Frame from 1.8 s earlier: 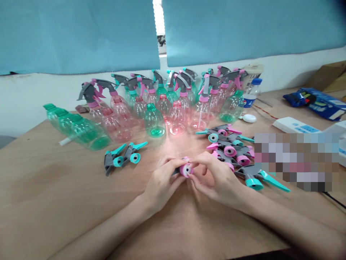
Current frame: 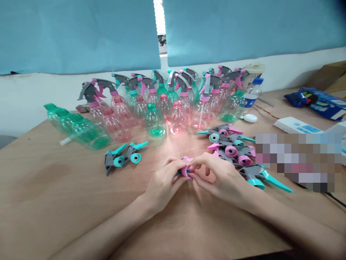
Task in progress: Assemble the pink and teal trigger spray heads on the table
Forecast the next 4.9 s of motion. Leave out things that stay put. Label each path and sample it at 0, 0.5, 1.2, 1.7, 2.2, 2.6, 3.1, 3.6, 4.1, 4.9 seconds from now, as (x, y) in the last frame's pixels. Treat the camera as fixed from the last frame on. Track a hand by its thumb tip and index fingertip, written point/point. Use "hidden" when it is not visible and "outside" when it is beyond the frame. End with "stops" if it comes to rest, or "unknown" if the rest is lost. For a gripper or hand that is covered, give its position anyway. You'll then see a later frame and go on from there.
pink and gray trigger spray head: (184, 170) (184, 171) (183, 171) (182, 167) (182, 169) (183, 170) (177, 168) (117, 189) (119, 186) (115, 183)
left hand: (189, 175)/(190, 169) (188, 175)/(191, 168) (192, 176)/(189, 169) (188, 173)/(188, 162) (191, 175)/(189, 164) (191, 177)/(190, 164) (185, 173)/(185, 162) (122, 194)/(122, 186) (128, 192)/(130, 171) (204, 137)/(220, 135)
right hand: (196, 172)/(190, 168) (194, 173)/(189, 169) (195, 172)/(189, 171) (193, 172)/(190, 167) (193, 171)/(190, 171) (193, 171)/(193, 170) (200, 165)/(202, 160) (194, 174)/(192, 176) (204, 176)/(202, 175) (237, 175)/(232, 152)

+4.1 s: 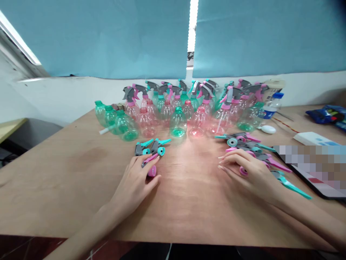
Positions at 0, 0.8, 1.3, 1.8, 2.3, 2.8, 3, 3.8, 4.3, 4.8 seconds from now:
teal and gray trigger spray head: (232, 141) (228, 136) (228, 135) (197, 156) (201, 165) (195, 160) (187, 153) (199, 159) (200, 161) (202, 163)
left hand: (158, 174)/(160, 157) (222, 139)/(238, 139) (234, 139)/(234, 133) (198, 158)/(200, 155) (208, 169)/(211, 162) (203, 164)/(205, 153) (197, 158)/(194, 149) (206, 161)/(206, 151) (208, 163)/(210, 151) (211, 165)/(214, 153)
right hand: (226, 168)/(223, 167) (255, 174)/(251, 153) (251, 163)/(246, 148) (248, 167)/(243, 150) (252, 184)/(249, 166) (214, 159)/(210, 159) (209, 162)/(206, 160) (215, 164)/(211, 158) (210, 172)/(204, 157) (212, 167)/(208, 161)

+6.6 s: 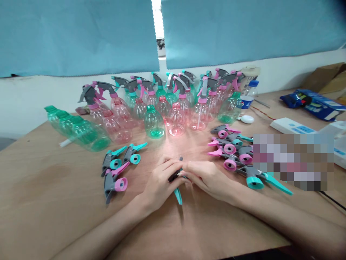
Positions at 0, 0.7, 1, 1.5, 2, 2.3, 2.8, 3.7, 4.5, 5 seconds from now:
small white gasket: hidden (185, 171) (188, 166) (196, 156) (188, 176) (185, 175) (184, 172) (186, 173) (187, 175) hidden
left hand: (187, 175)/(188, 171) (186, 174)/(187, 162) (184, 173)/(185, 160) (184, 174)/(182, 161) (190, 178)/(185, 166) (189, 179)/(185, 166) (190, 178)/(187, 165) (189, 178)/(188, 165) (192, 183)/(187, 169) (192, 184)/(189, 170)
right hand: (184, 174)/(179, 177) (185, 169)/(190, 175) (187, 166)/(189, 164) (195, 157)/(188, 156) (190, 177)/(178, 169) (189, 177)/(178, 158) (189, 188)/(186, 173) (195, 176)/(187, 171) (194, 179)/(186, 172) (194, 179)/(188, 172)

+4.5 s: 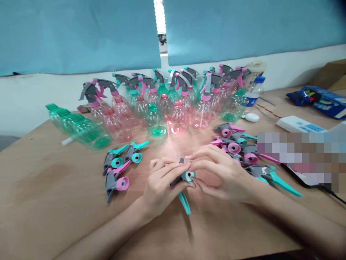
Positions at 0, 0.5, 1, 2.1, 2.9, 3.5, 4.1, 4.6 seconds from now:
teal and gray trigger spray head: (183, 178) (183, 178) (183, 178) (182, 176) (181, 175) (178, 169) (175, 164) (130, 170)
left hand: (195, 182)/(190, 168) (195, 183)/(192, 170) (196, 182)/(193, 169) (193, 180)/(190, 165) (193, 181)/(191, 165) (188, 174)/(186, 159) (180, 168)/(177, 151) (131, 163)/(132, 154)
right hand: (197, 179)/(189, 171) (197, 178)/(191, 171) (195, 174)/(190, 172) (193, 175)/(188, 173) (192, 178)/(186, 175) (193, 173)/(182, 166) (196, 170)/(196, 153) (192, 173)/(191, 163)

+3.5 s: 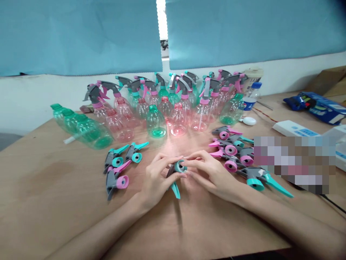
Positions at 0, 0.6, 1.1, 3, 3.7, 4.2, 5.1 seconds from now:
teal and gray trigger spray head: (177, 169) (174, 164) (132, 168) (128, 173) stops
pink and gray trigger spray head: (227, 148) (227, 148) (227, 148) (213, 149) (194, 161) (179, 163) (176, 163)
pink and gray trigger spray head: (224, 133) (224, 133) (224, 133) hidden (216, 146) (200, 153) (200, 153)
left hand: (186, 174)/(184, 159) (178, 168)/(176, 151) (131, 162)/(133, 154) (205, 159)/(217, 152) (201, 169)/(200, 160) (184, 165)/(184, 162) (177, 166)/(175, 156)
right hand: (190, 173)/(181, 166) (194, 170)/(194, 154) (190, 174)/(189, 164) unknown

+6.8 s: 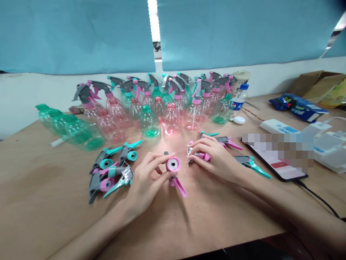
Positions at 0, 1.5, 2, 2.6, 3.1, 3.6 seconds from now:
pink and gray trigger spray head: (172, 168) (164, 163) (166, 164) (160, 156) (163, 161) (165, 162)
pink and gray trigger spray head: (197, 153) hidden hidden (191, 158) stops
small white gasket: hidden (164, 163) (167, 163) (165, 150) stops
left hand: (172, 169)/(174, 158) (163, 163)/(164, 156) (166, 164)/(166, 158) (161, 159)/(161, 151) (164, 162)/(163, 154) (165, 164)/(165, 156)
right hand: (191, 157)/(192, 158) (166, 158)/(166, 161) (168, 157)/(168, 162) (169, 148)/(171, 152) (162, 152)/(163, 148) (166, 151)/(163, 149)

